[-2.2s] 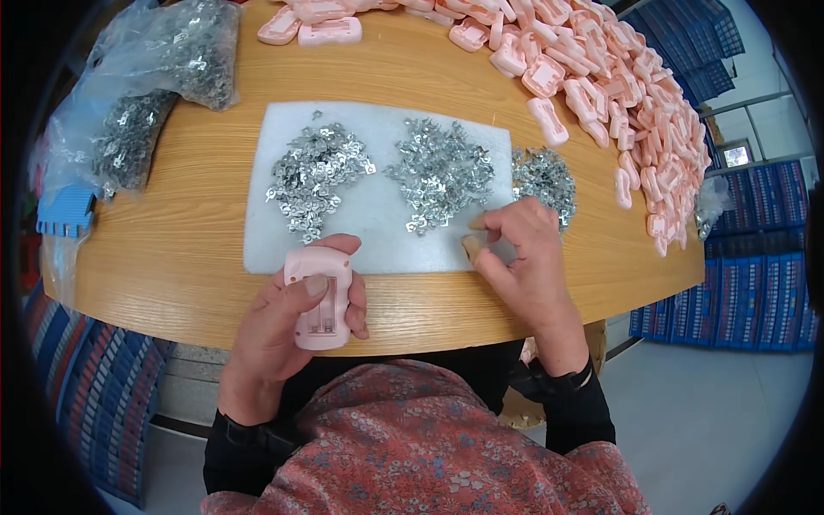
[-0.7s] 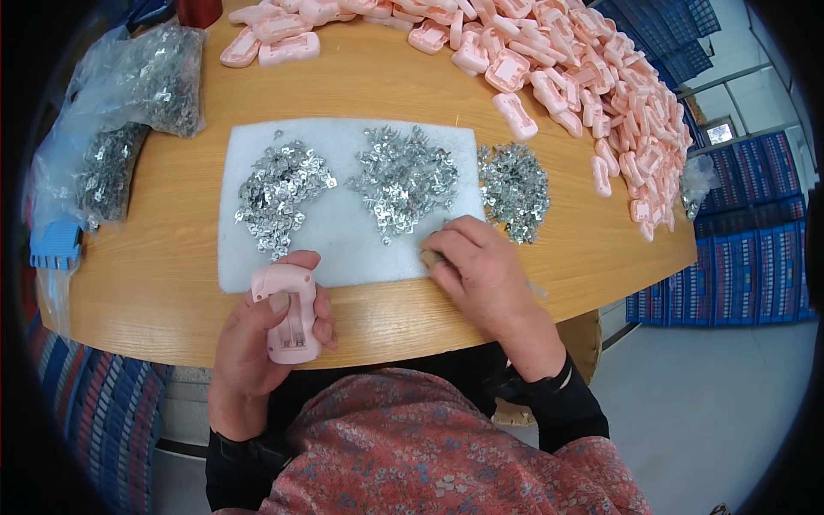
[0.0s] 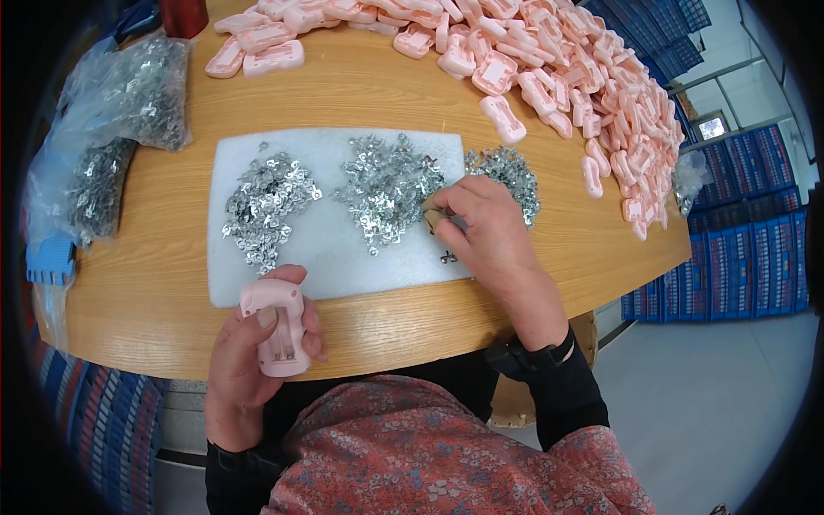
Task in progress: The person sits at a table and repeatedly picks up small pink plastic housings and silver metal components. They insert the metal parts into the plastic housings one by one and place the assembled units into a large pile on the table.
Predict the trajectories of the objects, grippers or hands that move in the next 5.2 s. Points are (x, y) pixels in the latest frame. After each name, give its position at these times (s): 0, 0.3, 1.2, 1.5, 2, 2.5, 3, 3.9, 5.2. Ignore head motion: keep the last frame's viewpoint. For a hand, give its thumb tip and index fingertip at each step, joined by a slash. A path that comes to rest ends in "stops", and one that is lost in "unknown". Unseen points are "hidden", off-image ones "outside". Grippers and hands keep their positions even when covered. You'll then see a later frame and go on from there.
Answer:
pink plastic housing: (277, 327) (277, 327) (364, 289) (374, 295) (364, 294) (368, 295) (378, 308) (379, 312) (383, 326)
small silver metal contact: (429, 215) (432, 217) (406, 289) (411, 284) (409, 287) (410, 289) (417, 290) (394, 282) hidden
left hand: (264, 307)/(297, 266) (263, 307)/(297, 270) (399, 295)/(393, 251) (409, 293)/(403, 251) (399, 290)/(393, 243) (400, 286)/(398, 245) (363, 256)/(412, 256) (350, 256)/(403, 256) (373, 295)/(391, 271)
right hand: (441, 220)/(442, 208) (450, 231)/(453, 221) (433, 299)/(435, 283) (430, 289)/(421, 274) (427, 290)/(412, 277) (430, 291)/(413, 254) (436, 301)/(434, 284) (427, 284)/(422, 255) (416, 292)/(400, 278)

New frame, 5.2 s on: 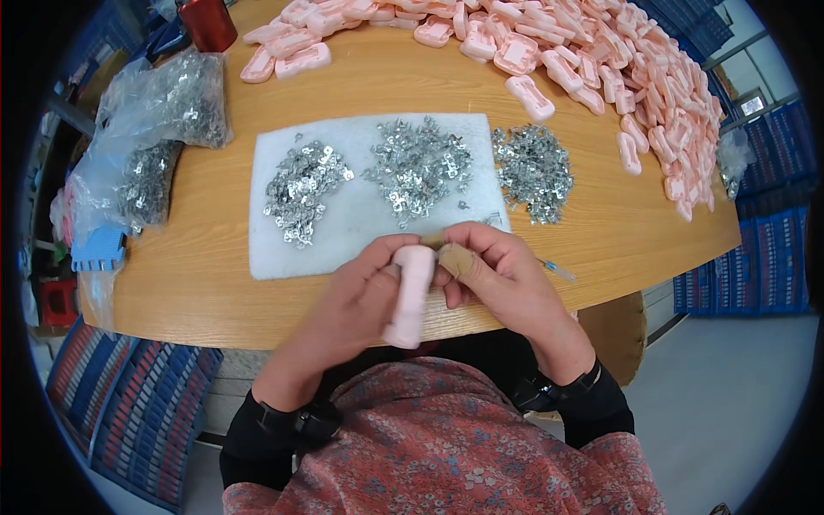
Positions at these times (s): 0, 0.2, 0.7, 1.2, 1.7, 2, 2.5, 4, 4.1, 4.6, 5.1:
pink plastic housing: (411, 296) (379, 289) (384, 303) (427, 327) (585, 340) hidden hidden hidden hidden hidden hidden
pink plastic housing: (530, 97) (530, 97) (530, 97) (530, 97) (530, 97) (530, 97) (518, 96) (431, 268) (434, 271) (432, 258) (433, 274)
small silver metal contact: hidden hidden hidden hidden hidden hidden hidden (456, 238) (451, 242) (472, 252) (447, 247)
left hand: (400, 265)/(421, 245) (383, 255)/(421, 250) (388, 269)/(426, 279) (446, 304)/(474, 305) (549, 292)/(547, 276) (511, 98)/(532, 85) (507, 103)/(521, 90) (409, 212)/(466, 223) (417, 218)/(469, 224) (414, 214)/(467, 210) (414, 224)/(466, 233)
right hand: (439, 260)/(426, 249) (432, 273)/(426, 238) (445, 282)/(440, 266) (488, 308)/(480, 283) (612, 339)/(612, 332) (608, 313)/(609, 304) (608, 311)/(610, 304) (470, 247)/(467, 243) (468, 247)/(468, 244) (483, 264)/(486, 253) (468, 268)/(465, 248)

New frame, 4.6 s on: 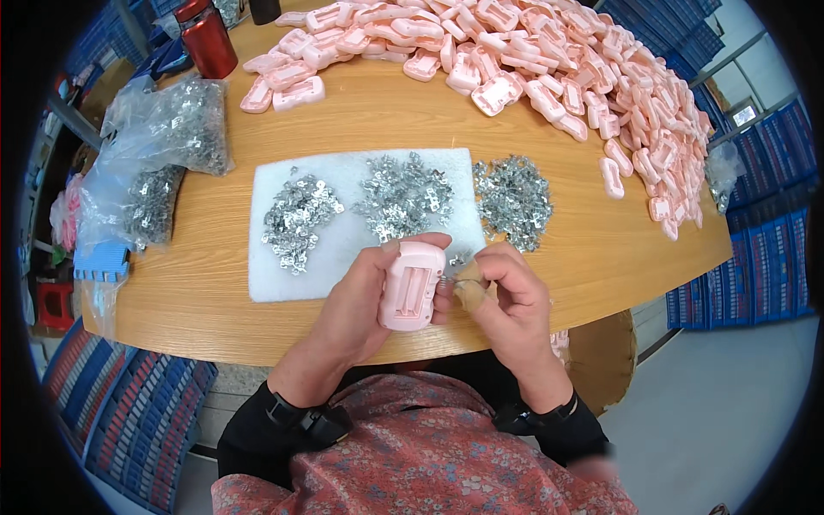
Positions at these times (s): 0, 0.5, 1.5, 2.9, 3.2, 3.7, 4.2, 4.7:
pink plastic housing: (413, 286) (416, 300) (420, 302) (425, 312) (425, 310) (428, 315) (427, 308) (425, 309)
small silver metal contact: (449, 281) (427, 276) (433, 277) hidden hidden hidden (438, 284) (433, 285)
left hand: (397, 246)/(446, 242) (398, 254)/(447, 262) (416, 264)/(445, 270) (423, 265)/(449, 292) (421, 262)/(450, 293) (424, 263)/(451, 292) (412, 258)/(450, 270) (415, 259)/(449, 269)
right hand: (459, 292)/(462, 282) (447, 295)/(443, 277) (454, 300)/(451, 279) (444, 296)/(451, 286) (447, 293)/(455, 286) (444, 292)/(453, 283) (459, 296)/(463, 277) (453, 302)/(455, 283)

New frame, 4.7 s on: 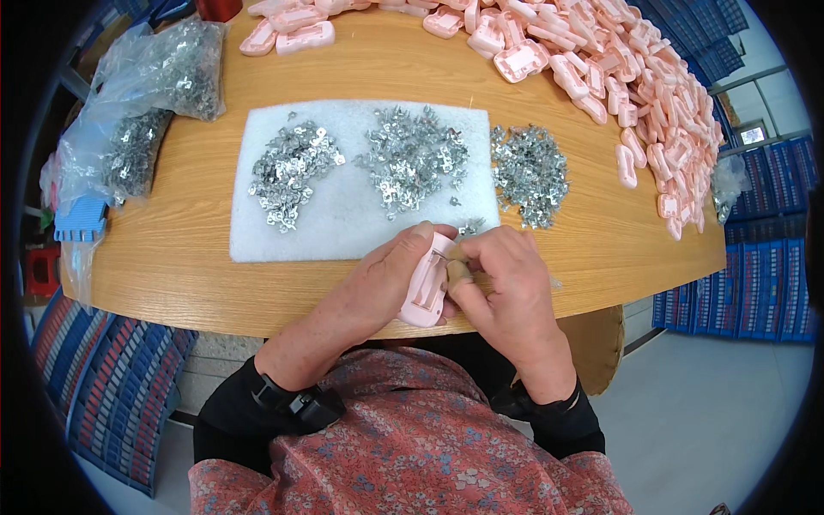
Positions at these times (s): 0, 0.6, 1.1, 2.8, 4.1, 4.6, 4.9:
pink plastic housing: (427, 281) (439, 295) (388, 268) (359, 319) (339, 305) (283, 274) (300, 237)
small silver metal contact: hidden hidden hidden hidden (325, 219) (334, 226) (340, 251)
left hand: (422, 224)/(456, 238) (423, 270)/(449, 241) (401, 236)/(434, 232) (372, 313)/(406, 296) (354, 309)/(383, 272) (312, 270)/(314, 223) (337, 248)/(321, 195)
right hand: (460, 276)/(465, 255) (457, 263)/(452, 251) (451, 278)/(448, 249) (399, 236)/(389, 218) (354, 223)/(350, 208) (355, 234)/(351, 216) (367, 254)/(360, 235)

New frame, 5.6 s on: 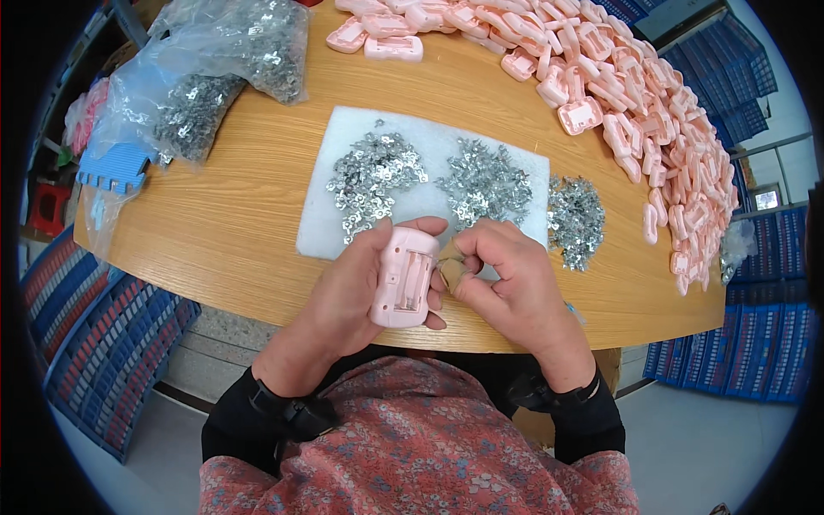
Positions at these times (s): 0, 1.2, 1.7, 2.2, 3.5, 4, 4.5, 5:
pink plastic housing: (404, 278) (426, 285) (443, 299) (440, 301) (403, 283) (388, 274) (410, 278) (443, 260)
left hand: (377, 217)/(442, 226) (407, 225)/(458, 242) (445, 279)/(455, 246) (446, 277)/(457, 261) (415, 251)/(433, 224) (384, 250)/(407, 221) (436, 272)/(442, 241) (476, 265)/(471, 229)
right hand: (458, 276)/(461, 260) (488, 282)/(483, 251) (470, 273)/(460, 259) (484, 270)/(478, 254) (555, 272)/(556, 256) (505, 253)/(506, 239) (506, 270)/(511, 254) (519, 277)/(525, 264)

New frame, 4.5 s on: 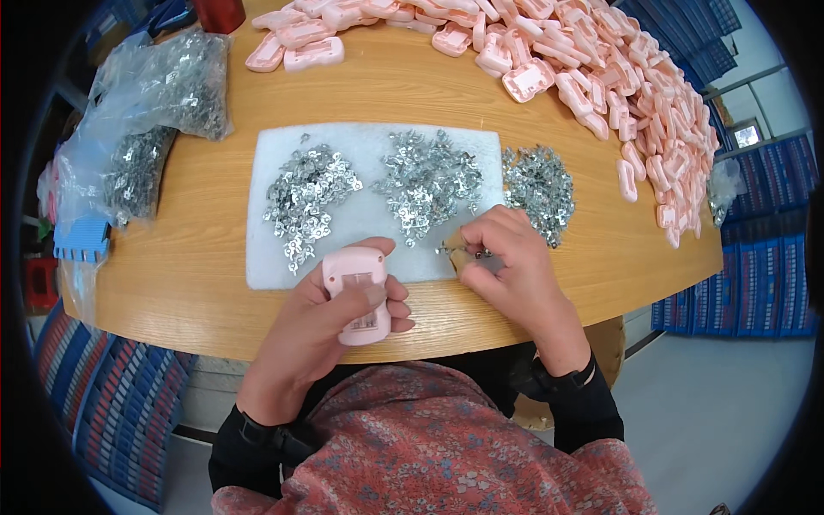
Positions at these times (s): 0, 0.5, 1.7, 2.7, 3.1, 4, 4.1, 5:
pink plastic housing: (358, 295) (390, 269) (378, 282) (396, 267) (407, 285) (418, 303) (422, 300) (374, 289)
small silver metal contact: (440, 250) (454, 257) (440, 240) (440, 267) (428, 261) (426, 276) hidden hidden
left hand: (380, 286)/(387, 248) (425, 268)/(417, 229) (406, 277)/(408, 247) (429, 267)/(427, 230) (384, 228)/(434, 234) (399, 237)/(445, 247) (406, 250)/(437, 247) (378, 260)/(414, 247)
right hand: (464, 264)/(465, 247) (479, 270)/(481, 257) (464, 251)/(462, 237) (452, 284)/(450, 263) (449, 282)/(451, 261) (442, 276)/(431, 246) (446, 264)/(431, 250) (433, 281)/(422, 244)

